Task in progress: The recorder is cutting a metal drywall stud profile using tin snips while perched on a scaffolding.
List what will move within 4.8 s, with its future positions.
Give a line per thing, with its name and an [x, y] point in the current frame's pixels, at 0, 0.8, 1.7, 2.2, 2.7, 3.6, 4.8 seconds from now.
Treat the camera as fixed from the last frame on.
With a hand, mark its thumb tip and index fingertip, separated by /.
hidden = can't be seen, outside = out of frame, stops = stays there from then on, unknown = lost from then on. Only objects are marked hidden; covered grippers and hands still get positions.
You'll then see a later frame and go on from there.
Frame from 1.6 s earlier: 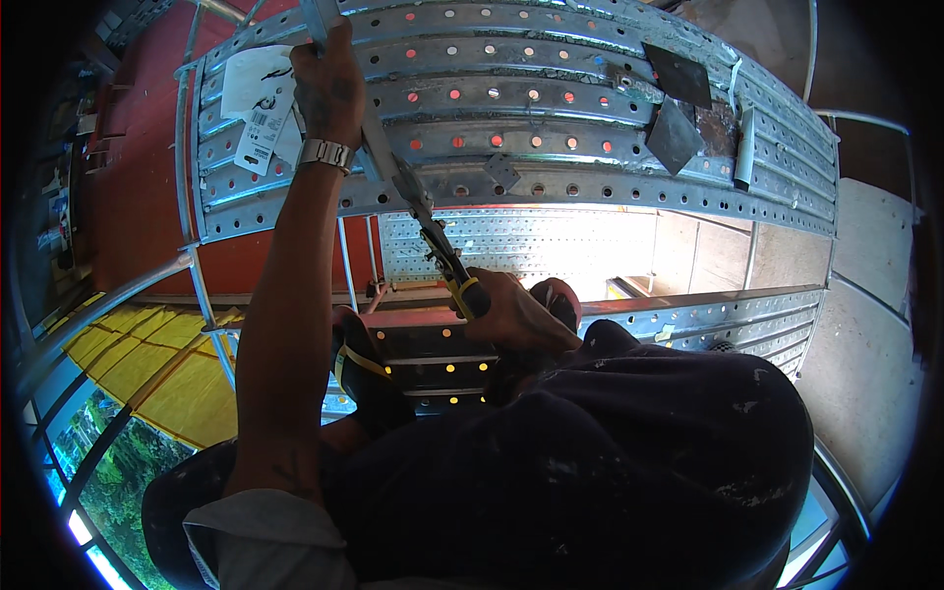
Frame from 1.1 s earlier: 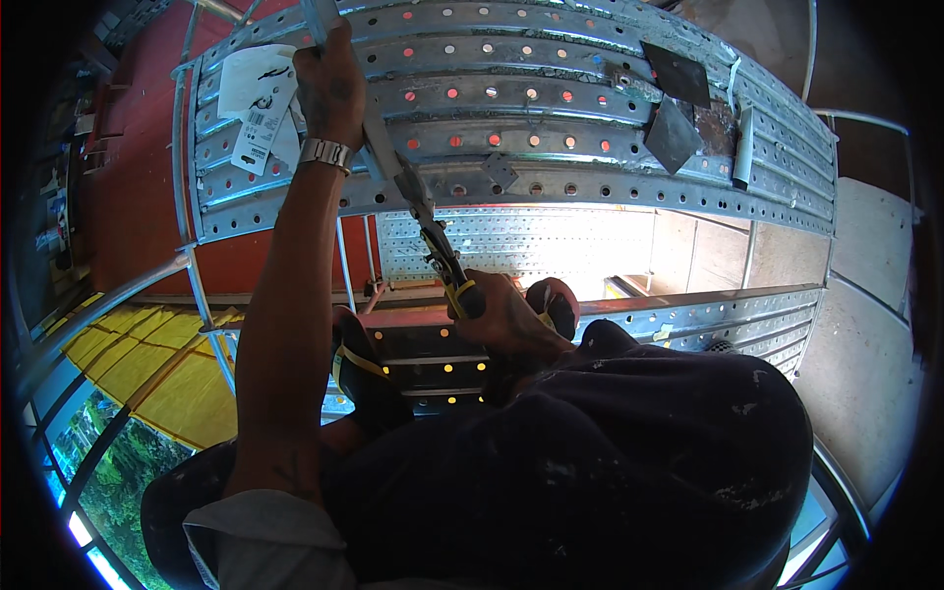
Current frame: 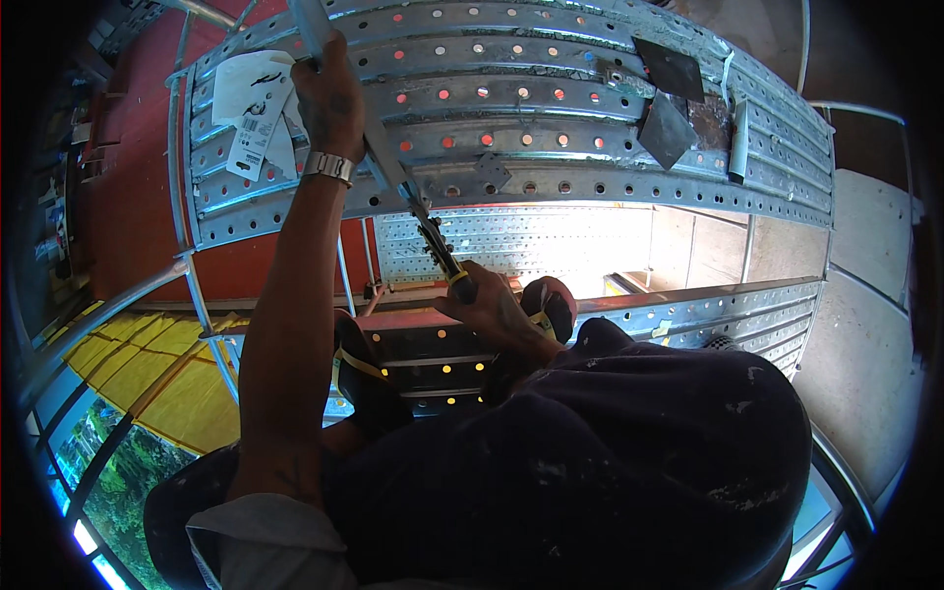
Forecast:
grey metal stud profile: [348, 91] [355, 94] [358, 97] [356, 96] [361, 98] [370, 102] [353, 105]
left hand: [337, 37]/[332, 61] [345, 42]/[344, 63] [347, 44]/[350, 63] [347, 48]/[343, 65] [352, 48]/[353, 69] [367, 55]/[362, 74] [309, 46]/[346, 56]

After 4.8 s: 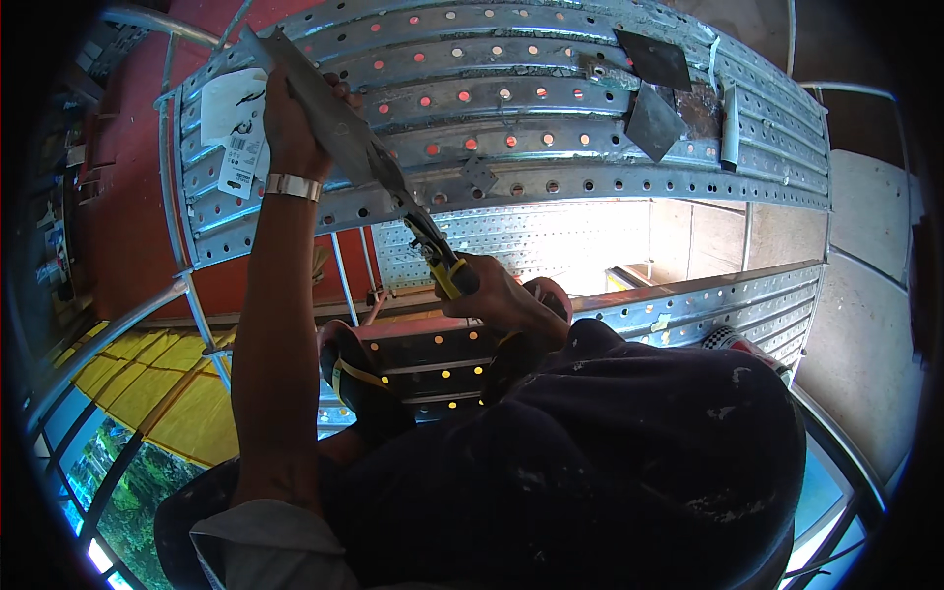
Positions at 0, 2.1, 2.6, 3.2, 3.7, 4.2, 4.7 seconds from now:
grey metal stud profile: [333, 121] [342, 111] [333, 101] [312, 92] [342, 106] [404, 130] [433, 156]
yellow and black tin snips: [434, 243] [433, 239] [435, 232] [512, 174] [440, 239] [437, 253] [450, 263]
left hand: [285, 65]/[322, 72] [317, 56]/[349, 71] [332, 37]/[351, 51] [288, 48]/[315, 56] [313, 44]/[366, 55] [405, 65]/[447, 94] [448, 93]/[478, 132]
right hand: [445, 303]/[445, 285] [449, 300]/[450, 272] [463, 293]/[461, 262] [506, 270]/[476, 228] [468, 309]/[452, 278] [476, 324]/[466, 284] [486, 336]/[470, 303]

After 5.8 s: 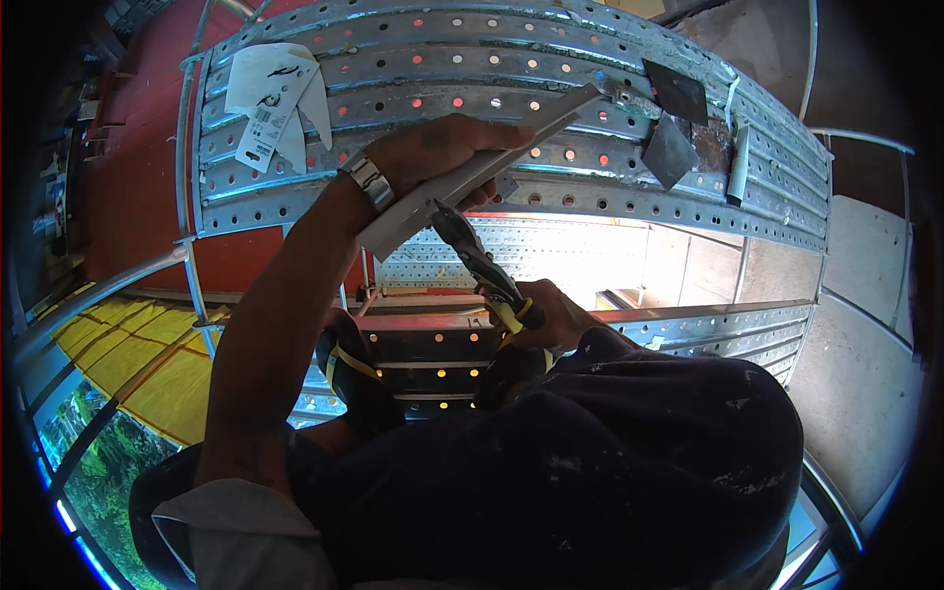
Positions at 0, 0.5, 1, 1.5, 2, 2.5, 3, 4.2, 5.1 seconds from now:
grey metal stud profile: [475, 171] [437, 142] [451, 134] [459, 141] [471, 145] [379, 81] [347, 127] [336, 111] [338, 117]
yellow and black tin snips: [485, 270] [470, 281] [464, 259] [467, 254] [471, 279] [473, 249] [506, 193] [495, 147] [469, 128]
left hand: [524, 131]/[504, 173] [483, 139]/[447, 130] [494, 141]/[464, 121] [485, 172]/[468, 112] [495, 173]/[475, 116] [402, 43]/[398, 52] [353, 102]/[350, 102] [343, 81]/[343, 95] [355, 92]/[311, 125]
right hand: [508, 341]/[493, 305] [513, 321]/[506, 292] [511, 325]/[500, 293] [518, 311]/[504, 281] [517, 338]/[488, 319] [511, 292]/[515, 246] [486, 259]/[495, 251] [472, 200]/[481, 211] [453, 190]/[461, 194]

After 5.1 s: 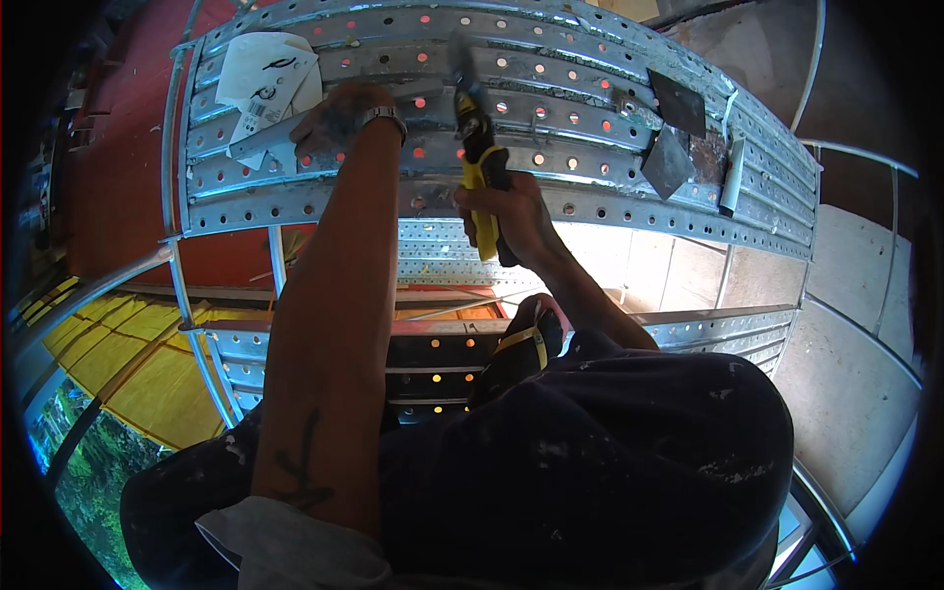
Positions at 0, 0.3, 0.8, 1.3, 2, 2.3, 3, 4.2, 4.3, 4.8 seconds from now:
grey metal stud profile: [333, 114] [327, 117] [339, 125] [348, 135] [331, 110] [331, 115] [336, 111] [339, 148] [338, 147] [335, 160]
yellow and black tin snips: [476, 136] [470, 140] [511, 169] [522, 178] [491, 117] [469, 109] [487, 131] [550, 155] [549, 159] [546, 180]
left hand: [352, 88]/[305, 121] [338, 100]/[302, 128] [339, 105]/[339, 125] [345, 153]/[342, 110] [341, 110]/[352, 89] [342, 110]/[353, 90] [344, 110]/[356, 86] [316, 200]/[376, 113] [315, 201]/[377, 114] [307, 206]/[373, 129]
right hand: [458, 199]/[464, 202] [460, 197]/[465, 208] [500, 216]/[491, 222] [510, 232]/[505, 233] [485, 197]/[508, 194] [488, 180]/[509, 170] [491, 190]/[507, 191] [593, 184]/[610, 143] [591, 192]/[604, 147] [588, 214]/[579, 171]

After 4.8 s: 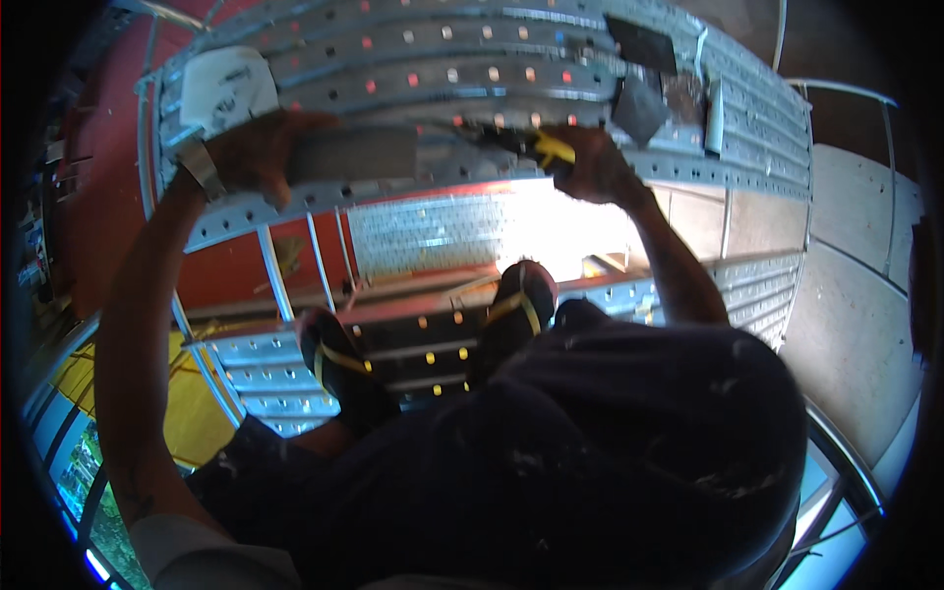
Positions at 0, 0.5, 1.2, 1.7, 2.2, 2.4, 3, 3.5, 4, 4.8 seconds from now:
grey metal stud profile: [295, 155] [282, 138] [287, 150] [295, 129] [318, 128] [320, 132] [325, 161] [301, 140] [309, 137] [334, 119]
yellow and black tin snips: [510, 140] [504, 208] [508, 216] [508, 156] [470, 132] [470, 135] [463, 151] [490, 124] [492, 121] [531, 79]
left hand: [274, 203]/[328, 120] [258, 188]/[314, 99] [274, 185]/[325, 113] [269, 187]/[309, 93] [293, 184]/[339, 86] [298, 184]/[342, 88] [290, 217]/[350, 148] [289, 198]/[336, 104] [282, 201]/[335, 101] [338, 154]/[344, 71]
right hand: [560, 168]/[543, 126] [566, 249]/[527, 213] [575, 260]/[537, 240] [543, 212]/[527, 161] [481, 190]/[485, 161] [481, 198]/[485, 157] [473, 241]/[442, 204] [508, 183]/[528, 133] [506, 174]/[530, 130] [496, 141]/[555, 84]

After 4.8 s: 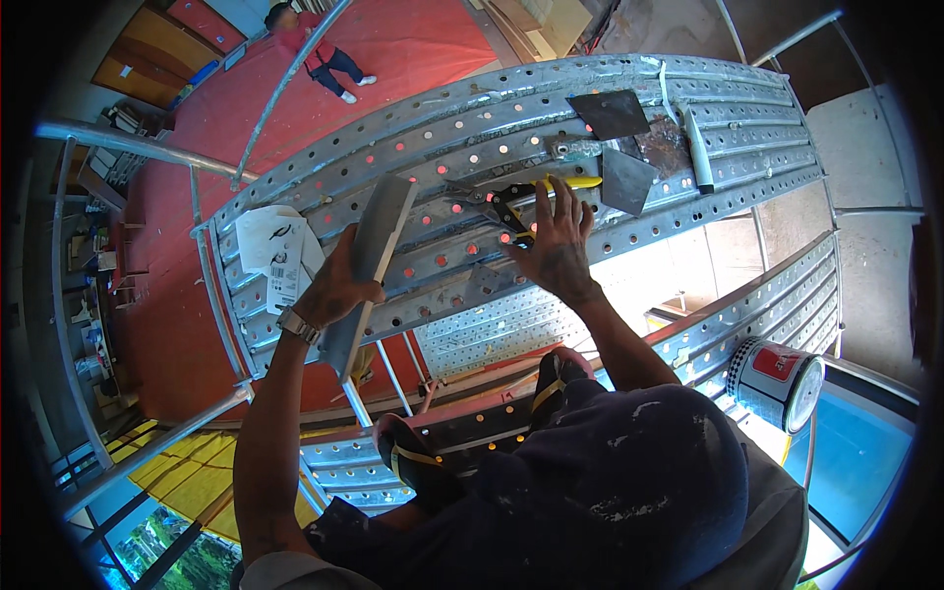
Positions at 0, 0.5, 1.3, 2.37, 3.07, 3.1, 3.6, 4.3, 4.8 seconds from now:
grey metal stud profile: [369, 268] [440, 274] [446, 269] [456, 287] [460, 288] [460, 288] [462, 300] [463, 302] [466, 309]
left hand: [378, 298]/[366, 225] [426, 254]/[420, 204] [384, 201]/[382, 156] [398, 202]/[411, 192] [392, 201]/[418, 195] [395, 201]/[419, 196] [406, 201]/[406, 202] [398, 203]/[400, 201] [408, 224]/[401, 211]
right hand: [506, 254]/[539, 189] [440, 314]/[444, 243] [447, 326]/[464, 247] [447, 321]/[461, 249] [450, 319]/[464, 250] [450, 319]/[465, 250] [451, 323]/[457, 264] [451, 322]/[457, 263] [456, 307]/[452, 266]

